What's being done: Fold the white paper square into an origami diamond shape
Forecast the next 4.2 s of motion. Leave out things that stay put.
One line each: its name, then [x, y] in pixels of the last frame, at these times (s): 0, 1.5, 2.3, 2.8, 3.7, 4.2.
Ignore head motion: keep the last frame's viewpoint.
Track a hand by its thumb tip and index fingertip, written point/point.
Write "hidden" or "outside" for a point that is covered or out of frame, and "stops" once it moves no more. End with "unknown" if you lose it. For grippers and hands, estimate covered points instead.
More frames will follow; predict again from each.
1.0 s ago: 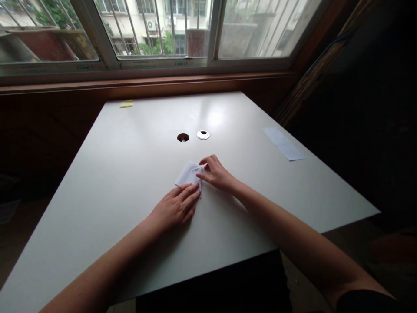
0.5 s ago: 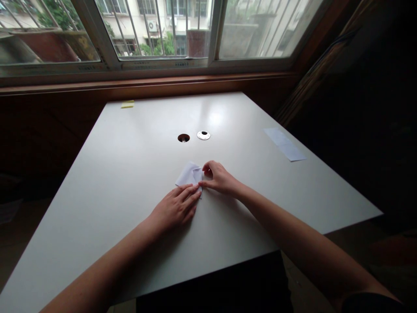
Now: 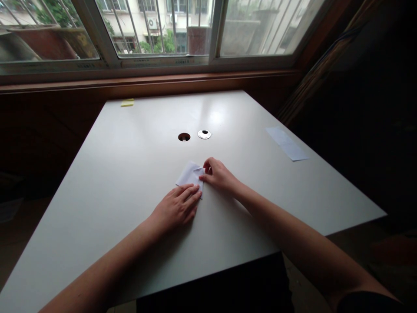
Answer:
left hand: [195, 208]/[202, 193] [195, 209]/[204, 194] [194, 212]/[205, 198] [195, 212]/[205, 199] [194, 211]/[204, 201] [190, 210]/[202, 202]
right hand: [201, 177]/[205, 170] [200, 177]/[194, 173] [198, 173]/[199, 172] stops

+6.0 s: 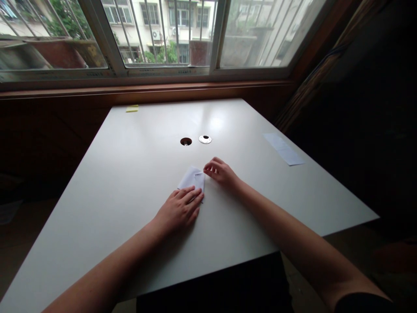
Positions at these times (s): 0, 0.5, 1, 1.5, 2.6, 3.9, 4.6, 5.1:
left hand: [197, 210]/[205, 196] [197, 210]/[205, 197] [196, 208]/[204, 195] [188, 202]/[198, 191] [190, 203]/[195, 186] [185, 201]/[188, 180] [182, 196]/[189, 185] [184, 196]/[189, 187]
right hand: [205, 172]/[204, 172] [202, 181]/[196, 175] [208, 174]/[202, 170] [204, 182]/[197, 177] [204, 191]/[201, 184] [209, 195]/[201, 183] [202, 190]/[195, 188] [202, 190]/[196, 189]

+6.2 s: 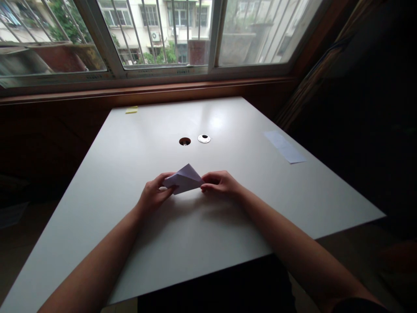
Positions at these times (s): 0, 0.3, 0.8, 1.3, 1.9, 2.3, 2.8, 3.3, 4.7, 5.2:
folded white origami paper: [184, 179] [185, 179] [185, 180] [187, 183] [187, 186] [187, 186] [187, 185] [186, 186] [186, 189] [184, 189]
left hand: [176, 188]/[176, 176] [178, 185]/[173, 166] [182, 186]/[177, 168] [175, 185]/[182, 180] [180, 194]/[190, 188] [180, 198]/[190, 193] [181, 192]/[185, 192] [182, 190]/[182, 192] [182, 188]/[181, 191] [179, 187]/[179, 189]
right hand: [203, 188]/[201, 185] [202, 182]/[203, 184] [202, 183]/[203, 185] [207, 180]/[201, 180] [201, 190]/[196, 189] [199, 192]/[196, 192] [200, 189]/[192, 185] [196, 193]/[192, 189] [198, 188]/[195, 186] [193, 199]/[187, 193]

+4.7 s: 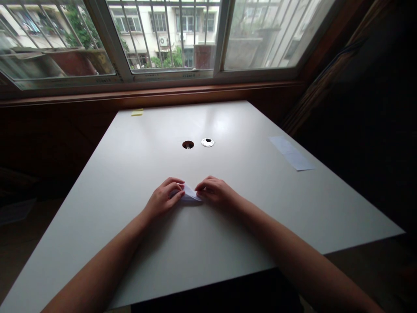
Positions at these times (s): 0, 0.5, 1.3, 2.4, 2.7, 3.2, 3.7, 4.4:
left hand: [183, 193]/[182, 196] [181, 193]/[180, 195] [178, 200]/[188, 193] [182, 193]/[182, 195] [181, 190]/[180, 194] [184, 197]/[192, 191] [186, 197]/[193, 186] [182, 193]/[188, 183]
right hand: [200, 194]/[197, 192] [195, 205]/[188, 198] [203, 199]/[190, 199] [197, 196]/[195, 194] [197, 194]/[195, 193] [197, 193]/[194, 192] [201, 191]/[197, 189] [200, 203]/[194, 202]

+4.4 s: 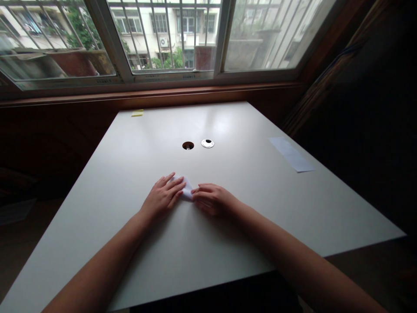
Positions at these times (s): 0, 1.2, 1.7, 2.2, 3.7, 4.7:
folded white origami paper: [186, 189] [190, 193] [195, 200] [194, 204] stops
left hand: [181, 194]/[188, 184] [187, 200]/[185, 195] [185, 199]/[189, 196] [182, 197]/[182, 198] [185, 206]/[191, 192] [184, 206]/[192, 193]
right hand: [199, 204]/[194, 203] [196, 203]/[194, 202] [199, 196]/[194, 185] [200, 196]/[195, 195] [204, 204]/[192, 199] [195, 217]/[190, 200]

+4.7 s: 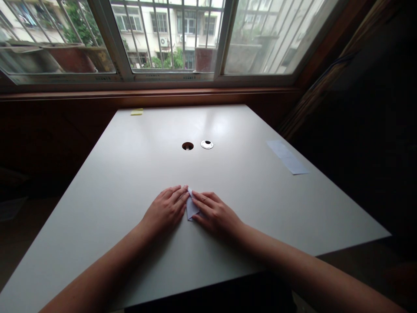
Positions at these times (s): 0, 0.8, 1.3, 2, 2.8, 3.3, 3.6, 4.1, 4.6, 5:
folded white origami paper: [193, 206] [193, 207] [198, 209] [201, 212] [201, 215] [201, 212] [200, 210] [201, 205] [204, 199] [207, 196]
left hand: [185, 206]/[192, 193] [185, 203]/[190, 191] [191, 214]/[200, 203] [192, 214]/[199, 204] [190, 214]/[199, 206] [191, 215]/[198, 206] [190, 211]/[194, 202] [187, 206]/[189, 205] [190, 214]/[192, 209] [188, 217]/[199, 212]
right hand: [195, 217]/[190, 200] [197, 219]/[191, 202] [205, 218]/[197, 204] [209, 211]/[199, 206] [211, 215]/[201, 211] [207, 229]/[202, 215] [209, 225]/[203, 213] [214, 219]/[206, 213] [209, 214]/[196, 200] [214, 209]/[201, 200]

